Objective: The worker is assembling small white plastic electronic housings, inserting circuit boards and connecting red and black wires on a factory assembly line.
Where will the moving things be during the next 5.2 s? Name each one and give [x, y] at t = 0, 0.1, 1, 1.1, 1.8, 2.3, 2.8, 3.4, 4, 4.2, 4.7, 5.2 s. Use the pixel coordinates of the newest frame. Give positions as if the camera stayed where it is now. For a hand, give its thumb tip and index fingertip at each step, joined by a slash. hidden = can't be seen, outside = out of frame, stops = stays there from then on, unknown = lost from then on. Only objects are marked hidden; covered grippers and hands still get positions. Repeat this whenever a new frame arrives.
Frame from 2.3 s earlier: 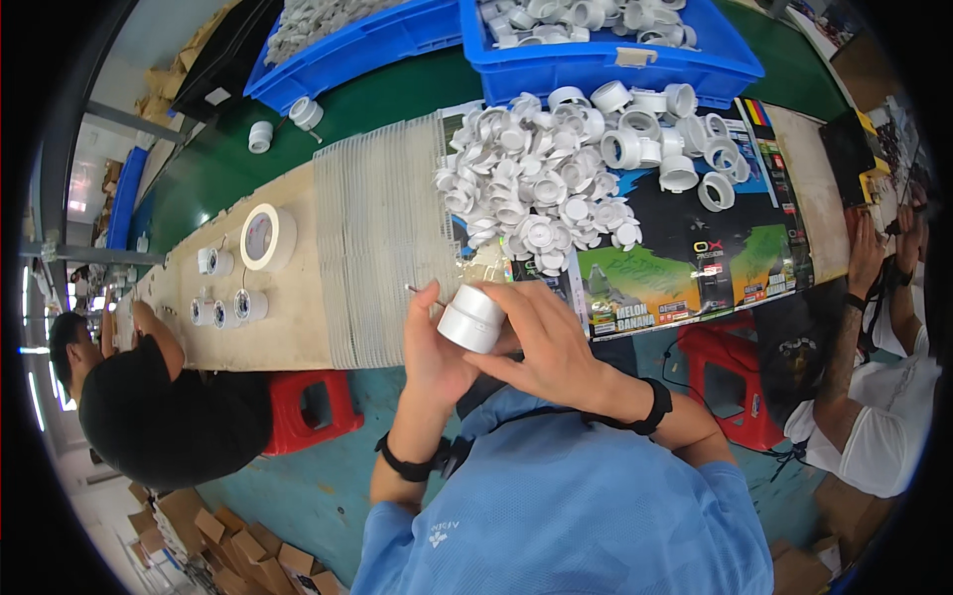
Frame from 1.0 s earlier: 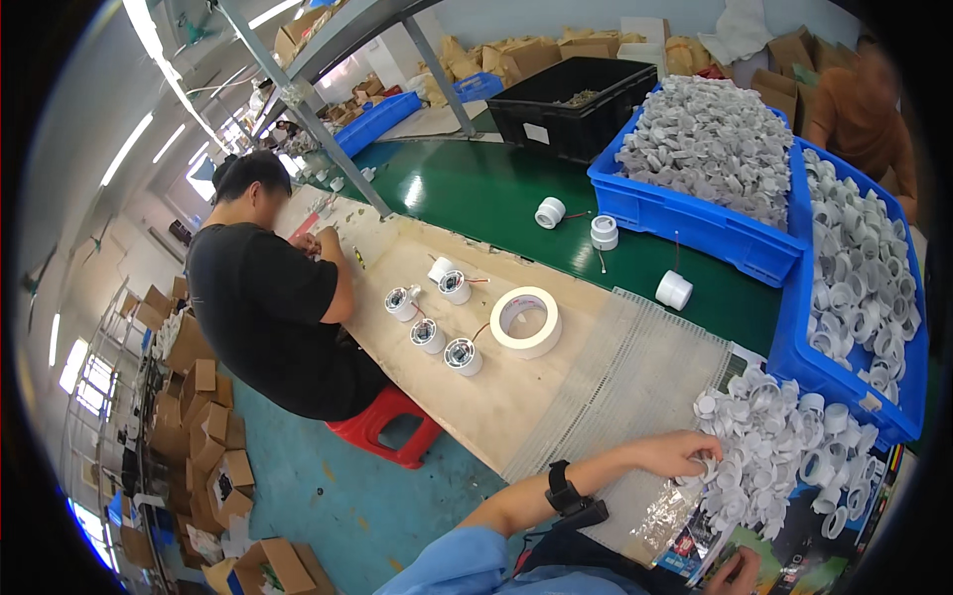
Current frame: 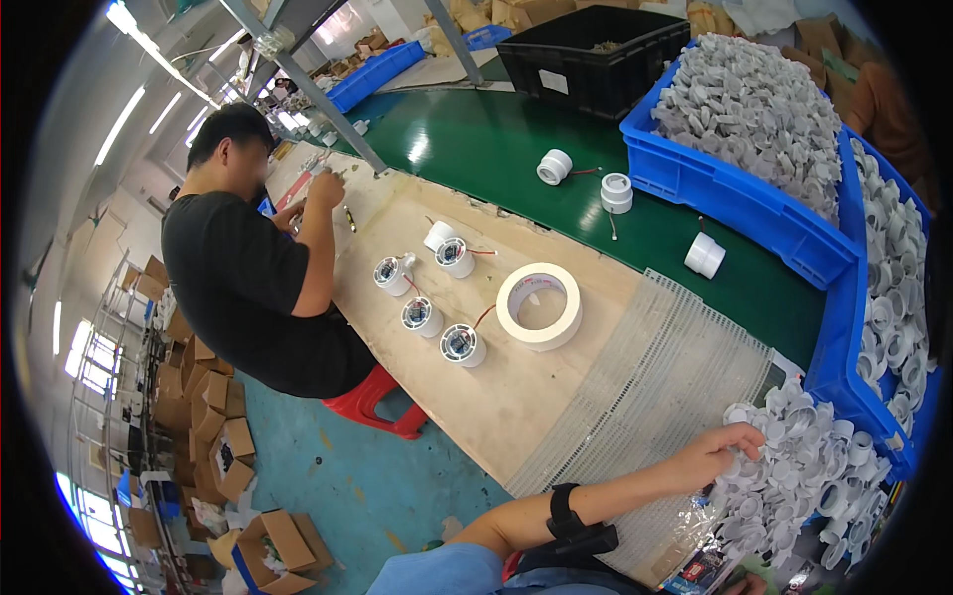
white wired circuit housing: hidden hidden hidden hidden hidden hidden outside outside outside [666, 581] [677, 586] [694, 592]
small white plastic insert: hidden hidden hidden [729, 433] [691, 413] [692, 564] [698, 585] hidden hidden hidden hidden [686, 584]
left hand: [721, 466]/[757, 445] [722, 464]/[756, 449] [747, 437]/[748, 443] [745, 442]/[743, 451] [708, 389]/[705, 406] [718, 545]/[703, 558] [725, 566]/[740, 567] [728, 584]/[742, 583] [706, 580]/[723, 553] [683, 565]/[696, 554] [698, 562]/[703, 563] [697, 557]/[701, 562]
right hand: [747, 579]/[747, 577] [747, 579]/[748, 577] [747, 574]/[747, 571] [746, 575]/[745, 572] [729, 573]/[735, 569] unknown

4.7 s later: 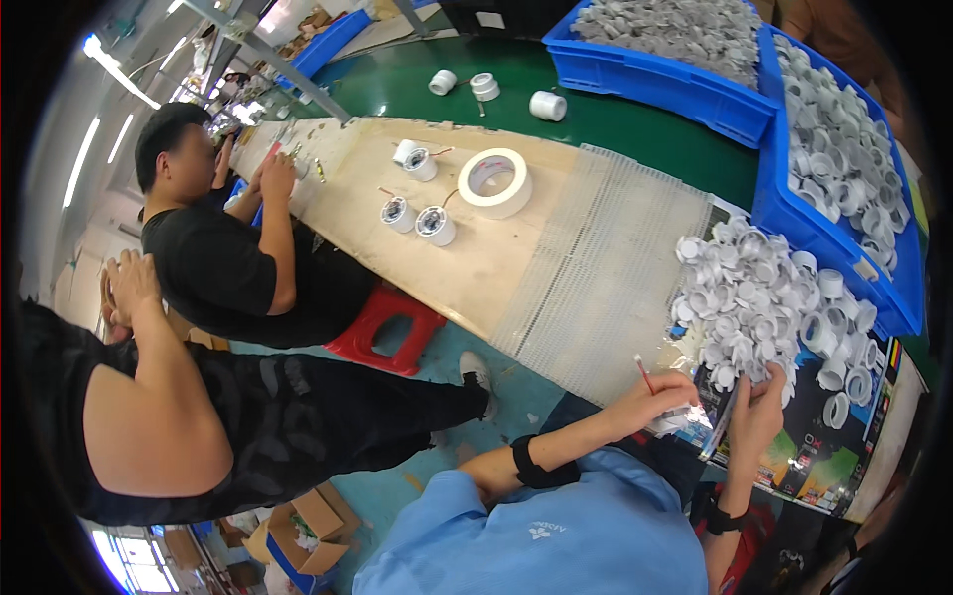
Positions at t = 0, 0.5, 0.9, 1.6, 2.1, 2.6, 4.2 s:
white wired circuit housing: [670, 415] [712, 422] [731, 445] [729, 426] [756, 452] [737, 406] [792, 208]
small white plastic insert: hidden [681, 421] [695, 436] [685, 420] hidden hidden hidden
white plastic ring shell: [832, 373] [832, 373] [830, 364] [708, 432] [695, 448] [694, 383] hidden
left hand: [688, 398]/[694, 401] [682, 385]/[691, 396] [703, 395]/[706, 419] [685, 388]/[690, 393] [687, 416]/[695, 416] [662, 347]/[689, 375] [641, 345]/[653, 326]
right hand: [747, 380]/[768, 364] [760, 396]/[775, 389] [820, 359]/[839, 362] [690, 456]/[728, 412] [667, 474]/[705, 427] [663, 422]/[715, 384] [848, 415]/[877, 398]

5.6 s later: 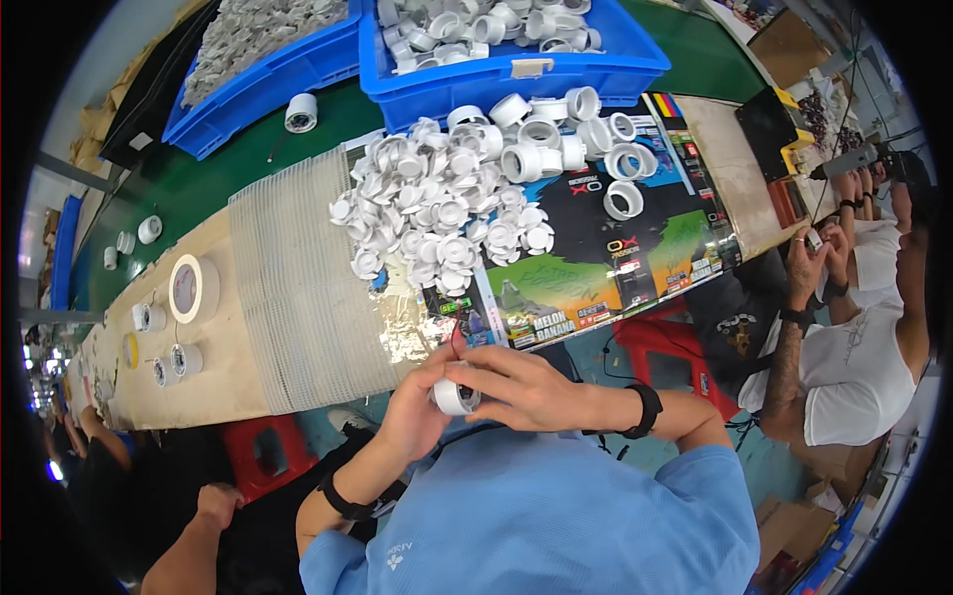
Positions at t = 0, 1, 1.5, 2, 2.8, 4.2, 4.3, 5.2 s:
white wired circuit housing: [456, 393] [451, 356] [443, 376] [408, 362] [428, 382] [400, 335] [392, 320] [242, 128]
small white plastic insert: hidden [484, 359] [483, 377] [436, 360] hidden hidden hidden hidden
white plastic ring shell: [622, 199] [500, 258] [478, 276] [464, 358] [452, 378] [409, 316] [403, 303] hidden
left hand: [420, 356]/[456, 334] [457, 340]/[471, 324] [453, 363]/[459, 348] [396, 343]/[423, 332] [425, 370]/[434, 349] [369, 311]/[418, 300] [344, 301]/[392, 283] [356, 205]/[361, 203]
right hand: [478, 419]/[449, 371] [498, 278]/[509, 233] [501, 297]/[493, 249] [480, 391]/[461, 322] [458, 422]/[449, 347] [431, 372]/[432, 303] [454, 355]/[458, 293] [583, 282]/[581, 276]

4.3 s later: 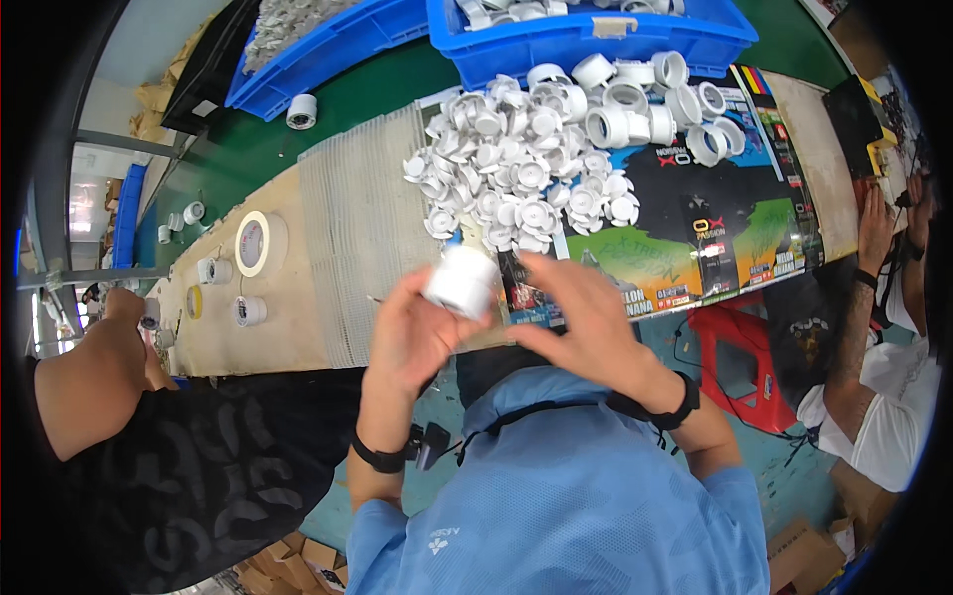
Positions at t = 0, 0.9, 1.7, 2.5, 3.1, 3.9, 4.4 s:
white wired circuit housing: [460, 284] [290, 97] stops
small white plastic insert: hidden hidden hidden hidden [443, 182] [388, 205] [422, 218]
left hand: [411, 261]/[464, 246] [431, 164]/[437, 161] [460, 187]/[451, 172] [442, 167]/[456, 168] [466, 182]/[454, 159] [383, 177]/[382, 177] [416, 174]/[422, 199]
right hand: [521, 326]/[532, 261] [664, 263]/[662, 255] [670, 270]/[670, 260] [670, 268]/[669, 259] [672, 265]/[671, 258] [638, 264]/[638, 259] [759, 152]/[786, 159]

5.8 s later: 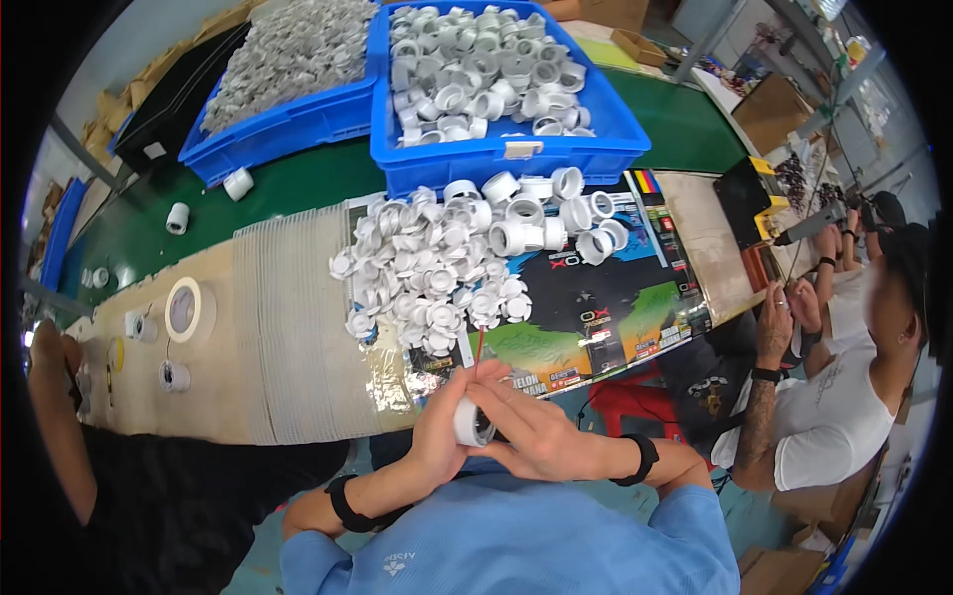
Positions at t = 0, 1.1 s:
white wired circuit housing: [474, 421] [448, 381]
left hand: [457, 369]/[497, 362] [428, 353]/[465, 353]
right hand: [476, 452]/[474, 387] [506, 409]/[527, 347]

